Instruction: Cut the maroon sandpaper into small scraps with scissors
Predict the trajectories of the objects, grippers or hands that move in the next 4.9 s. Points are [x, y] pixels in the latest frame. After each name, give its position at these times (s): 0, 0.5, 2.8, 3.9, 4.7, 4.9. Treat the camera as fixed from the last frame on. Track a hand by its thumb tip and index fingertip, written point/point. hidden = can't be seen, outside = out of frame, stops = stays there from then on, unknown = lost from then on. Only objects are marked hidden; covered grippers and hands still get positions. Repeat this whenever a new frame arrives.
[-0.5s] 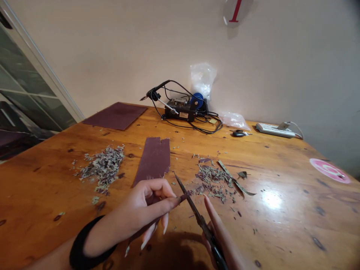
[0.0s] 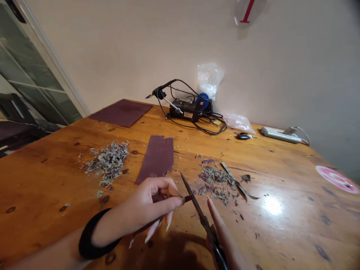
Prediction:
right hand: [201, 245]/[199, 199] [190, 245]/[198, 198] unknown

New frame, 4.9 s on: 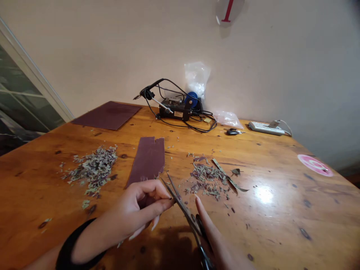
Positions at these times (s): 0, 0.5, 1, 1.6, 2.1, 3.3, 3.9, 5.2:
black-handled scissors: [192, 221] [192, 224] [193, 221] [195, 215] [196, 209] [191, 198] [188, 199] [197, 187]
narrow maroon sandpaper strip: [169, 200] [169, 203] [170, 202] [169, 199] [170, 198] [158, 211] [165, 215] [151, 208]
left hand: [179, 203]/[162, 209] [179, 204]/[168, 211] [178, 203]/[168, 213] [175, 196]/[167, 204] [175, 195]/[168, 205] [187, 209]/[178, 254] [184, 207]/[172, 253] [166, 209]/[161, 246]
right hand: [187, 266]/[188, 200] [200, 246]/[193, 197] [193, 246]/[197, 195] [192, 247]/[207, 190] [196, 243]/[217, 189] [206, 224]/[210, 188] [188, 244]/[201, 189] [196, 202]/[204, 187]

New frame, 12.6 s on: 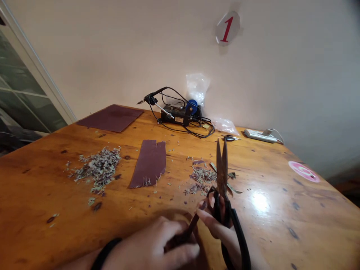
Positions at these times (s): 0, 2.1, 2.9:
black-handled scissors: [223, 198] [199, 212] [193, 214]
narrow maroon sandpaper strip: [190, 228] [160, 171] [150, 173]
left hand: [202, 248]/[205, 244] [172, 183]/[158, 186] [176, 186]/[163, 183]
right hand: [197, 208]/[204, 210] outside/[187, 220] [183, 261]/[185, 229]

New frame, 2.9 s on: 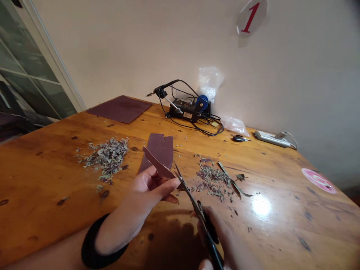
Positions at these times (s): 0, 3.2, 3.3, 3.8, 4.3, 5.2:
black-handled scissors: [200, 211] [198, 210] [197, 212] [193, 217] [197, 220] [194, 214]
narrow maroon sandpaper strip: [161, 167] [173, 165] [175, 166] [167, 167] stops
left hand: [188, 182]/[173, 177] [182, 179]/[170, 170] [179, 174]/[171, 170] [173, 160]/[162, 165] [174, 160]/[160, 165] [176, 161]/[158, 167]
right hand: [189, 258]/[191, 226] outside/[189, 230] outside/[189, 238] [180, 268]/[185, 231] outside/[192, 239] [191, 238]/[188, 225]

